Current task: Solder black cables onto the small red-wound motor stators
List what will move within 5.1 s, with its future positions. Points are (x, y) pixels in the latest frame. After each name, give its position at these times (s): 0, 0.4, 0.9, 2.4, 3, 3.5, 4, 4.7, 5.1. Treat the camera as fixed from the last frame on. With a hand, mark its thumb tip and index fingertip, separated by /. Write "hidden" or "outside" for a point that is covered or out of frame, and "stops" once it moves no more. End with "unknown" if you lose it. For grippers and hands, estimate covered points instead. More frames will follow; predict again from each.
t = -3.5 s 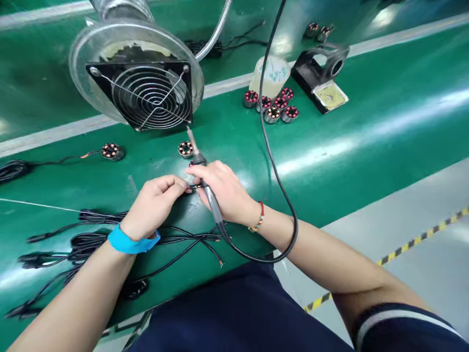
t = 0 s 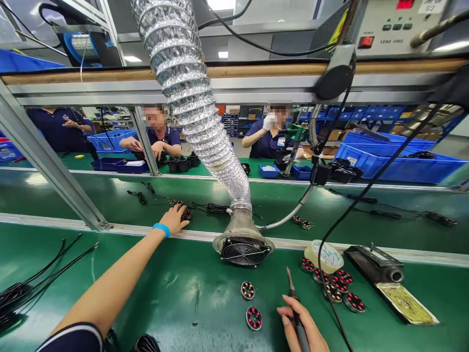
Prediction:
grey soldering iron: hidden (320, 342) outside (338, 333) outside outside (303, 327) (277, 318) (265, 317)
red-wound stator with pale terminals: (248, 290) (248, 290) (248, 290) (248, 290) (248, 290) (248, 290) (248, 290) (248, 290) (245, 301)
pair of red-wound stators: (186, 214) (196, 226) (328, 323) hidden hidden hidden hidden (329, 319) (329, 319)
thin silver solder wire: hidden (139, 289) (139, 289) (139, 289) (139, 289) (139, 289) (125, 284) (165, 279) (177, 268)
bundled black cable: (215, 209) (215, 209) (215, 209) (173, 211) outside (156, 327) stops
left hand: (188, 222)/(186, 213) (201, 227)/(201, 221) (329, 341)/(330, 319) (170, 183)/(170, 185) (194, 322)/(194, 330) (185, 280)/(188, 270) (194, 290)/(193, 290) (231, 284)/(233, 286) (237, 305)/(249, 293)

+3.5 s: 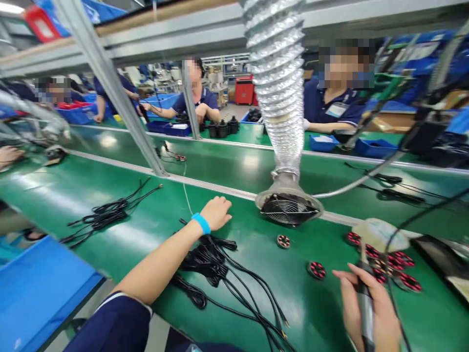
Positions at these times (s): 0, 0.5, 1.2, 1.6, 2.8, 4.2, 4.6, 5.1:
grey soldering iron: (365, 301) (339, 278) (312, 264) (300, 262) (299, 269) (318, 278) (323, 282) (321, 282)
red-wound stator with pale terminals: (283, 242) (283, 242) (283, 242) (280, 248) (289, 267) (306, 268) stops
thin silver solder wire: (188, 200) (195, 207) (219, 211) (229, 205) (252, 216) (250, 215) (253, 213) (251, 218)
bundled black cable: (205, 249) (205, 249) (205, 249) (205, 249) (205, 249) (213, 241) (213, 241) (217, 245)
left hand: (230, 220)/(231, 215) (238, 228)/(237, 228) (268, 233)/(270, 234) (273, 248)/(285, 243) (292, 259)/(279, 258) (277, 279)/(275, 281) (278, 275)/(275, 277) (286, 258)/(282, 257)
right hand: (339, 279)/(343, 266) (311, 274)/(316, 257) (301, 266)/(304, 246) (292, 267)/(294, 243) (283, 271)/(288, 253) (308, 276)/(306, 254) (312, 272)/(311, 256) (302, 269)/(312, 254)

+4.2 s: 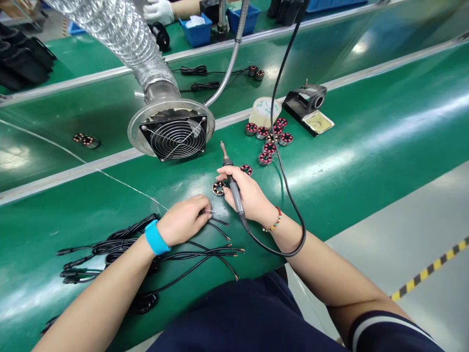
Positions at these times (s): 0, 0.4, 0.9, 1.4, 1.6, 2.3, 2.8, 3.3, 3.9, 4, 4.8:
grey soldering iron: (234, 186) (237, 187) (234, 189) (240, 187) (237, 187) (247, 183) (235, 189) (236, 190) (230, 194) (230, 194) (264, 187)
thin silver solder wire: (117, 181) (116, 177) (88, 194) (79, 192) (89, 193) (119, 187) (101, 197) (102, 196) (98, 207) (103, 197) (118, 198)
bundled black cable: (128, 235) (125, 237) (125, 240) (137, 246) (133, 248) (127, 238) (124, 238) (124, 238) (121, 240) (122, 239) (125, 236)
left hand: (207, 213)/(207, 216) (205, 211)/(204, 213) (199, 192)/(198, 193) (176, 199)/(171, 200) (194, 200)/(191, 200) (211, 222)/(213, 225) (208, 198)/(202, 198) (205, 189)/(203, 198) (216, 202)/(209, 206) (213, 199)/(207, 204) (206, 188)/(205, 193)
right hand: (227, 190)/(216, 173) (226, 185)/(219, 172) (217, 190)/(219, 170) (221, 187)/(223, 168) (219, 189)/(221, 170) (230, 180)/(230, 163) (216, 193)/(218, 172) (213, 193)/(218, 171) (212, 198)/(212, 182) (213, 198)/(210, 181) (233, 182)/(233, 187)

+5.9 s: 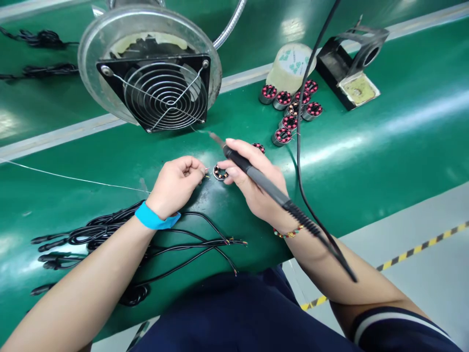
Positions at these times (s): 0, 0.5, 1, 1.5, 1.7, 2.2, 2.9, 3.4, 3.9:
grey soldering iron: (253, 174) (235, 178) (277, 167) (276, 167) (257, 173) (231, 175) (242, 171) (292, 176) (295, 181)
thin silver solder wire: (88, 181) (77, 185) (71, 181) (78, 180) (78, 180) (79, 163) (84, 165) (99, 171) (106, 170)
bundled black cable: (106, 224) (101, 228) (100, 227) (100, 228) (100, 227) (96, 228) (99, 228) (105, 225) (108, 223)
right hand: (228, 168)/(222, 146) (219, 175)/(207, 154) (247, 164)/(237, 159) (246, 162)/(238, 155) (232, 163)/(226, 140) (216, 175)/(206, 155) (226, 167)/(218, 145) (248, 166)/(244, 172) (246, 170)/(245, 180)

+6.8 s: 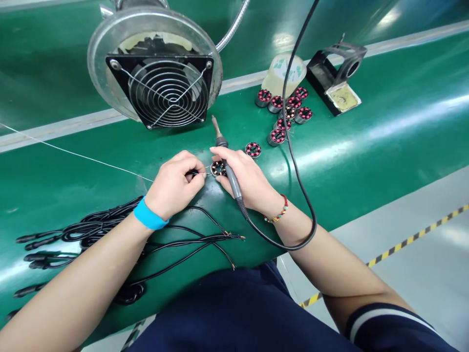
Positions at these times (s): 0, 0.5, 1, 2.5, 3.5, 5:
grey soldering iron: (229, 168) (221, 172) (250, 170) (292, 171) (231, 165) (230, 170)
thin silver solder wire: (92, 159) (96, 159) (102, 161) (122, 161) (91, 174) (88, 176)
bundled black cable: (95, 222) (98, 222) (100, 219) (115, 214) (94, 222) (97, 221)
right hand: (221, 175)/(208, 151) (212, 174)/(201, 157) (227, 162)/(219, 141) (250, 156)/(243, 154) (221, 171)/(210, 147) (214, 172)/(208, 152)

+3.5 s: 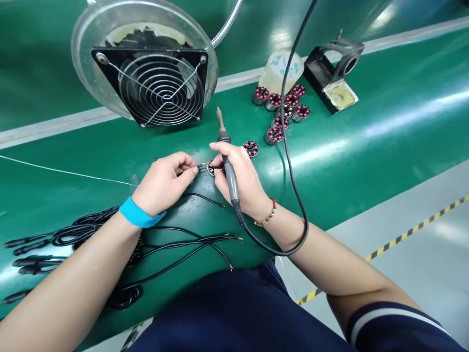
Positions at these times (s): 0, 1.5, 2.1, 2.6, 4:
red-wound stator with pale terminals: (214, 168) (218, 171) (220, 174) (218, 176) (213, 178)
thin silver solder wire: (81, 175) (77, 177) (76, 178) (73, 176) (58, 173)
left hand: (197, 170)/(198, 173) (201, 172)/(200, 176) (202, 175)/(200, 179) (202, 177)/(201, 179) (205, 176)/(202, 182)
right hand: (218, 170)/(206, 147) (210, 172)/(204, 151) (212, 173)/(203, 154) (211, 175)/(200, 156) (219, 174)/(208, 157)

